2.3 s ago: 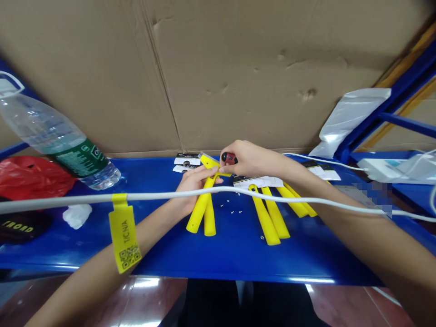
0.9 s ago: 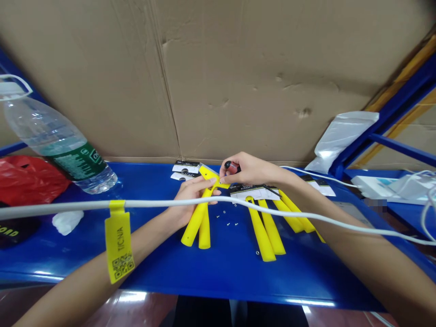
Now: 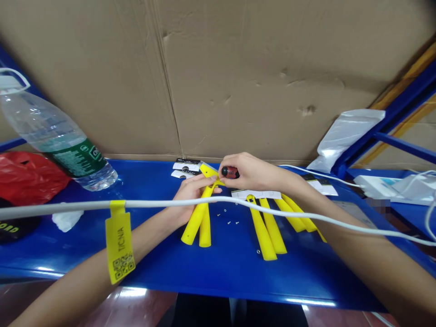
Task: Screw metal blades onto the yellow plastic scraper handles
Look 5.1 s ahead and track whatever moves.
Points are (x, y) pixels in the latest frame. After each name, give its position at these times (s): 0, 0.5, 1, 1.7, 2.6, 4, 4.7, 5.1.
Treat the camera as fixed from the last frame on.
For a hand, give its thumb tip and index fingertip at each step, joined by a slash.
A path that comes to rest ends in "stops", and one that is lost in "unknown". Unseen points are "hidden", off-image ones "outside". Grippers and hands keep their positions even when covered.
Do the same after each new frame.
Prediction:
yellow plastic scraper with metal blade: (201, 207) (201, 207) (201, 207) (201, 206) (201, 206) (199, 198) (203, 213) (204, 212)
red and black screwdriver: (232, 173) (232, 175) (235, 170) (231, 172) (233, 168) (226, 197) (236, 165) (230, 170)
left hand: (218, 179)/(218, 177) (217, 179)/(216, 177) (219, 179)/(218, 178) (218, 178)/(218, 177) (218, 178)/(218, 177) (212, 170)/(209, 169) (230, 187)/(229, 187) (230, 191)/(230, 189)
right hand: (221, 180)/(225, 181) (226, 181)/(230, 184) (225, 183)/(226, 183) (220, 179)/(225, 180) (223, 179)/(235, 178) (228, 208)/(237, 204) (219, 175)/(224, 177) (219, 180)/(222, 181)

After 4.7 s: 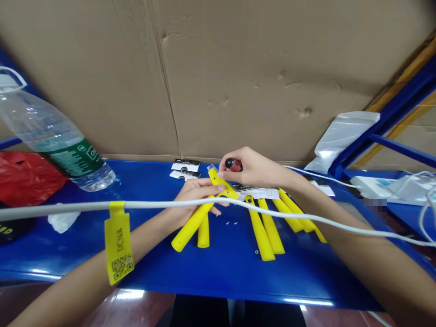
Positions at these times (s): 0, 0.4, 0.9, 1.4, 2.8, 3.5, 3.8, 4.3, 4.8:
yellow plastic scraper with metal blade: (202, 213) (202, 213) (203, 214) (203, 214) (211, 184) (199, 189) (199, 189) (207, 194) (206, 195)
red and black screwdriver: (234, 165) (229, 170) (232, 168) (233, 166) (238, 157) (292, 137) (291, 166) (270, 186) (270, 188)
left hand: (229, 188)/(228, 187) (229, 191)/(229, 190) (231, 194)/(229, 193) (230, 193)/(229, 192) (220, 196)/(231, 184) (212, 170)/(203, 162) (212, 173)/(204, 163) (218, 180)/(217, 169) (220, 180)/(218, 166)
right hand: (218, 175)/(222, 177) (217, 181)/(221, 181) (220, 184)/(223, 177) (222, 181)/(223, 179) (224, 171)/(232, 171) (276, 118)/(291, 113) (288, 138)/(298, 149) (267, 162)/(268, 164) (267, 167)/(271, 168)

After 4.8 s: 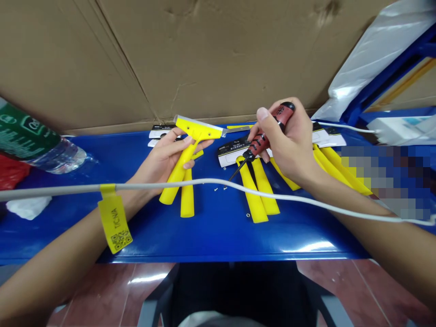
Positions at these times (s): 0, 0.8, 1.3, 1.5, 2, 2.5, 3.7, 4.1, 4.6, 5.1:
yellow plastic scraper with metal blade: (183, 162) (185, 166) (186, 169) (186, 168) (186, 169) (186, 167) (181, 163) (185, 172) stops
red and black screwdriver: (262, 141) (270, 137) (271, 137) (273, 135) (268, 139) (250, 143) (276, 109) (280, 104) (277, 113) (275, 116)
small silver screw: (225, 189) (239, 171) (238, 178) (236, 180) (233, 195) (217, 214) stops
small silver screw: (215, 190) (215, 190) (215, 190) (215, 190) (215, 190) (215, 190) (219, 130) (217, 132) (219, 146) (219, 148)
left hand: (197, 140)/(196, 122) (202, 146)/(198, 136) (204, 146)/(201, 137) (205, 148)/(200, 137) (204, 147)/(198, 136) (205, 147)/(196, 137) (196, 140)/(187, 133) (202, 150)/(198, 142) (204, 151)/(201, 144) (203, 152)/(201, 146)
right hand: (256, 109)/(265, 114) (267, 101)/(282, 111) (268, 101)/(281, 110) (271, 99)/(285, 106) (265, 103)/(277, 109) (247, 128)/(262, 119) (299, 70)/(295, 95) (318, 58)/(299, 95) (296, 78)/(298, 97) (291, 84)/(297, 99)

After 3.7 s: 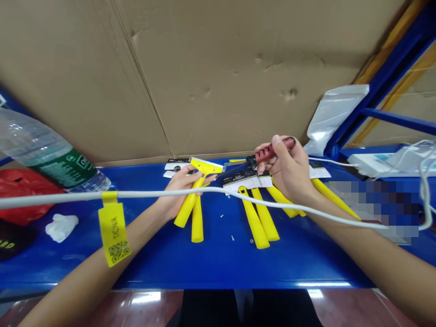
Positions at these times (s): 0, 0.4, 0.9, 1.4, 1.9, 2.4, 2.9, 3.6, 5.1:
yellow plastic scraper with metal blade: (194, 192) (197, 199) (196, 202) (196, 202) (197, 202) (197, 202) (197, 205) stops
red and black screwdriver: (264, 154) (267, 151) (266, 155) (266, 157) (266, 157) (256, 159) (253, 161) (256, 160) (243, 165)
small silver screw: (224, 165) (223, 166) (223, 177) (223, 179) (223, 178) hidden hidden hidden hidden
left hand: (207, 174)/(200, 168) (211, 181)/(208, 175) (212, 182)/(210, 176) (212, 183)/(210, 177) (212, 183)/(207, 178) (216, 183)/(211, 179) (216, 179)/(212, 184) (216, 179)/(212, 183) (221, 181)/(214, 180)
right hand: (274, 136)/(276, 145) (284, 129)/(280, 144) (274, 136)/(280, 145) (272, 139)/(279, 146) (272, 138)/(279, 146) (266, 142)/(272, 148) (264, 144)/(267, 153) (267, 141)/(271, 150) (253, 149)/(255, 160)

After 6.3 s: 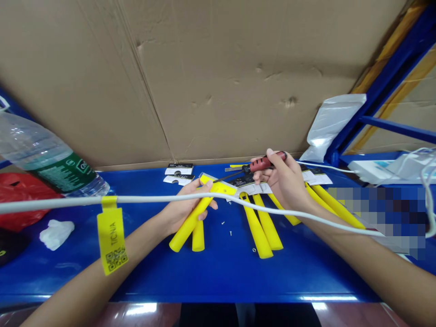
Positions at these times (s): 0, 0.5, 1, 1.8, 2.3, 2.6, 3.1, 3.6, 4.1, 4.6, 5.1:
red and black screwdriver: (256, 165) (260, 162) (260, 163) (258, 165) (260, 165) (263, 165) (263, 165) (262, 166) (262, 167) (262, 167) (263, 171)
left hand: (216, 180)/(213, 186) (220, 184)/(216, 187) (222, 187)/(217, 190) (223, 192)/(216, 189) stops
right hand: (264, 147)/(271, 158) (273, 143)/(277, 152) (272, 146)/(277, 152) (269, 149)/(274, 154) (271, 151)/(275, 154) (272, 151)/(278, 154) (273, 151)/(280, 153) (271, 153)/(279, 154) (271, 153)/(279, 155) (270, 155)/(279, 155) (270, 167)/(284, 163)

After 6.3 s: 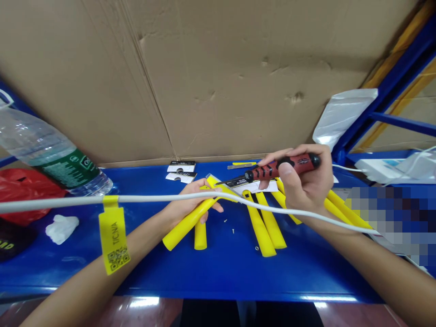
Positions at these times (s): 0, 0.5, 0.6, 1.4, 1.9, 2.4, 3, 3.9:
red and black screwdriver: (271, 170) (269, 179) (270, 180) (273, 185) (278, 173) (278, 162) (276, 169) (233, 156)
right hand: (275, 167)/(291, 161) (266, 183)/(287, 170) (265, 187)/(287, 172) (259, 194)/(280, 179) (273, 175)/(299, 159) (285, 149)/(299, 146) (271, 170)/(294, 153) (233, 161)/(238, 102)

